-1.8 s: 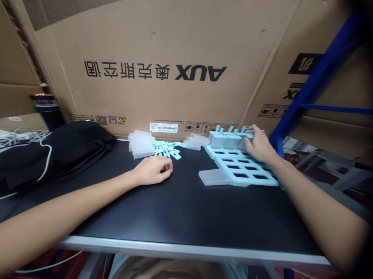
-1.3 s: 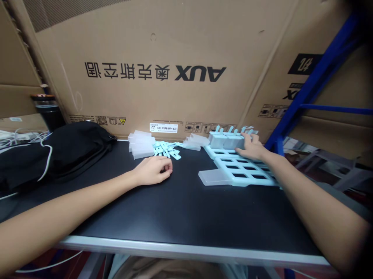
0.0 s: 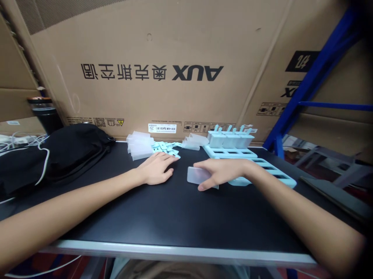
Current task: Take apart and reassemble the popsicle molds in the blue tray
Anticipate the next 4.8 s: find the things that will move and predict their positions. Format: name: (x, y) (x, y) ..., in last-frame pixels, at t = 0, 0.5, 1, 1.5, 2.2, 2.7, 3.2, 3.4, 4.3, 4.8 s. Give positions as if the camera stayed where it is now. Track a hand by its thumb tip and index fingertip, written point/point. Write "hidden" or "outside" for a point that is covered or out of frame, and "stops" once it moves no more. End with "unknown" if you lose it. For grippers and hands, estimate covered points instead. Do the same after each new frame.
translucent popsicle mold cup: (201, 177) (198, 164) (187, 162) (184, 165) (184, 166) (184, 167) (182, 165) (182, 164) (171, 153) (174, 159)
light blue slotted mold lid: hidden (183, 178) (182, 178) (184, 177) (184, 178) (184, 178) (182, 175) (182, 175) (158, 148) (164, 155)
left hand: (173, 170)/(179, 160) (177, 185)/(171, 185) (182, 187)/(177, 168) (177, 181)/(176, 167) (177, 181)/(178, 168) (179, 181)/(177, 171) (181, 178)/(177, 170) (181, 173)/(178, 167) (173, 153)/(162, 143) (177, 159)/(178, 150)
right hand: (202, 191)/(203, 178) (194, 166)/(200, 164) (191, 164)/(187, 153) (188, 167)/(179, 154) (188, 173)/(174, 155) (192, 185)/(178, 152) (188, 177)/(176, 150) (186, 174)/(176, 150) (181, 165)/(178, 160) (195, 164)/(188, 159)

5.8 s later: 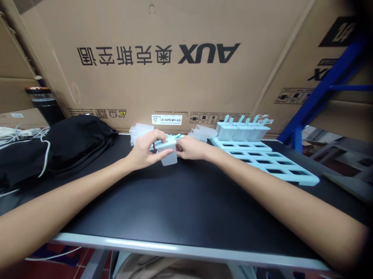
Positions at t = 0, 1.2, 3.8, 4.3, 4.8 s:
translucent popsicle mold cup: (168, 155) (175, 157) (265, 138) stops
light blue slotted mold lid: (166, 144) (176, 146) (269, 131) (269, 131) hidden
light blue popsicle stick: (177, 138) (178, 139) (274, 125) (274, 125) hidden
translucent popsicle mold cup: hidden hidden (198, 133) (189, 136) (186, 115)
left hand: (172, 152)/(165, 145) (180, 162)/(165, 162) (171, 158)/(168, 160) (173, 161)/(170, 162) (173, 160)/(170, 162)
right hand: (179, 152)/(179, 154) (181, 154)/(179, 145) (204, 138)/(202, 125) (193, 146)/(189, 136) (176, 109)/(182, 107)

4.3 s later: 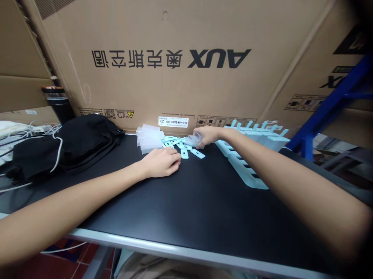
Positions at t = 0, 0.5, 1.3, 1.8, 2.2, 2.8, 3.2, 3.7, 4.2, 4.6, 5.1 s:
translucent popsicle mold cup: hidden hidden hidden (212, 138) (204, 143) (200, 145) (201, 146) (201, 147) (193, 153) (194, 155) (201, 155)
light blue slotted mold lid: (198, 153) (198, 153) (198, 153) (198, 153) (198, 153) (198, 153) (198, 153) (199, 157) (191, 163) (193, 164) (199, 164)
translucent popsicle mold cup: (195, 139) (192, 118) (199, 133) (202, 137) (196, 132) (191, 132) (192, 128) (195, 132) (186, 138) (187, 139) (195, 140)
left hand: (179, 163)/(175, 165) (179, 163)/(176, 164) (179, 162)/(178, 163) (179, 164)/(179, 165) (179, 164)/(179, 165) (179, 164)/(179, 165) (178, 164)/(179, 165) (179, 163)/(179, 165) (186, 173)/(192, 167) (184, 170)/(189, 168) (170, 150)/(167, 150)
right hand: (198, 149)/(195, 139) (183, 112)/(189, 110) (188, 131)/(197, 128) (203, 150)/(208, 143) (198, 146)/(199, 138) (195, 147)/(191, 136) (198, 147)/(191, 135) (201, 150)/(194, 139) (190, 157)/(184, 145) (190, 159)/(184, 145) (197, 158)/(195, 150)

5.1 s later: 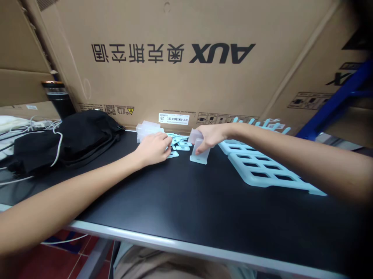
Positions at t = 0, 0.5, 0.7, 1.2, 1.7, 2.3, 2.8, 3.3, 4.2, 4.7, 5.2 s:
translucent popsicle mold cup: (200, 152) (208, 160) (218, 173) (222, 163) (210, 154) (205, 149) (192, 153) (197, 149) (253, 132) (276, 142) (274, 143)
light blue slotted mold lid: (198, 160) (204, 170) (213, 184) (212, 172) (196, 158) (187, 150) (174, 150) (180, 143) hidden hidden hidden
light blue popsicle stick: hidden hidden hidden (176, 160) (181, 157) (179, 144) (172, 143) (175, 140) hidden hidden hidden
translucent popsicle mold cup: (195, 137) (201, 143) (209, 153) (225, 143) (220, 136) (219, 137) (206, 145) (212, 144) (220, 161) stops
left hand: (170, 146)/(167, 146) (168, 157)/(167, 155) (167, 155)/(171, 155) (174, 161)/(177, 161) (186, 162)/(184, 155) (185, 147)/(181, 143) (177, 142)/(180, 124) (185, 145)/(187, 134) (244, 125)/(272, 122) (266, 140)/(281, 134) (258, 154)/(271, 146)
right hand: (196, 155)/(195, 147) (203, 164)/(199, 153) (208, 175)/(203, 162) (219, 163)/(215, 149) (208, 150)/(208, 139) (203, 146)/(206, 135) (188, 152)/(193, 144) (196, 144)/(198, 139) (293, 99)/(287, 97) (287, 132)/(292, 134) (279, 140)/(283, 137)

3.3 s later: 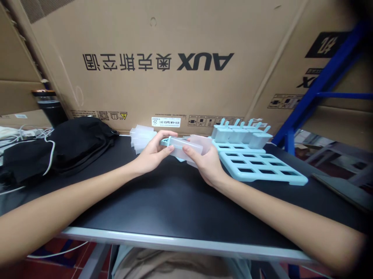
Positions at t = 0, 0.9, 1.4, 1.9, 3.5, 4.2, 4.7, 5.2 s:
translucent popsicle mold cup: (185, 150) (235, 133) (259, 140) (257, 141) (251, 141) (248, 140) (244, 140) (244, 140)
light blue slotted mold lid: (170, 145) hidden hidden hidden hidden hidden (245, 134) (245, 134)
light blue popsicle stick: (164, 143) hidden hidden hidden hidden hidden (249, 127) (249, 127)
translucent popsicle mold cup: (200, 145) (208, 160) (208, 160) (208, 160) (208, 160) (208, 160) (208, 160) (203, 149)
left hand: (175, 147)/(177, 136) (227, 126)/(249, 123) (250, 139)/(263, 132) (244, 152)/(255, 144) (239, 140)/(244, 141) (241, 137)/(245, 135) (205, 156)/(208, 151) (188, 182)/(192, 180)
right hand: (185, 146)/(188, 141) (266, 102)/(262, 100) (267, 130)/(272, 132) (261, 138)/(265, 135) unknown

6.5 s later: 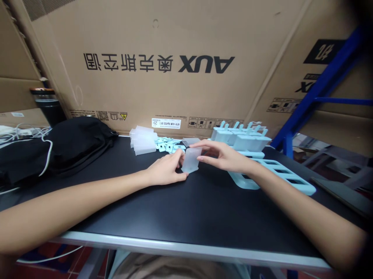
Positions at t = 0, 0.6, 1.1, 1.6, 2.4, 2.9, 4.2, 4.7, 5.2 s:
translucent popsicle mold cup: (191, 159) (191, 159) (191, 160) (186, 158) (181, 158) (181, 157) (223, 141) (224, 141) hidden
light blue slotted mold lid: (186, 173) (189, 170) (191, 171) (185, 170) (180, 148) (181, 147) (224, 133) (225, 133) hidden
light blue popsicle stick: hidden hidden hidden hidden (185, 126) (182, 141) (227, 128) hidden hidden
left hand: (188, 176)/(184, 163) (183, 174)/(183, 162) (184, 174)/(183, 162) (187, 171)/(186, 160) (185, 159)/(176, 145) (184, 161)/(178, 147) (180, 163)/(180, 158) (175, 160)/(177, 156) (172, 158)/(171, 157)
right hand: (200, 160)/(189, 149) (199, 161)/(191, 149) (196, 163)/(191, 152) (178, 130)/(176, 133) (183, 131)/(183, 127) (184, 148)/(179, 141) (237, 134)/(226, 136) unknown

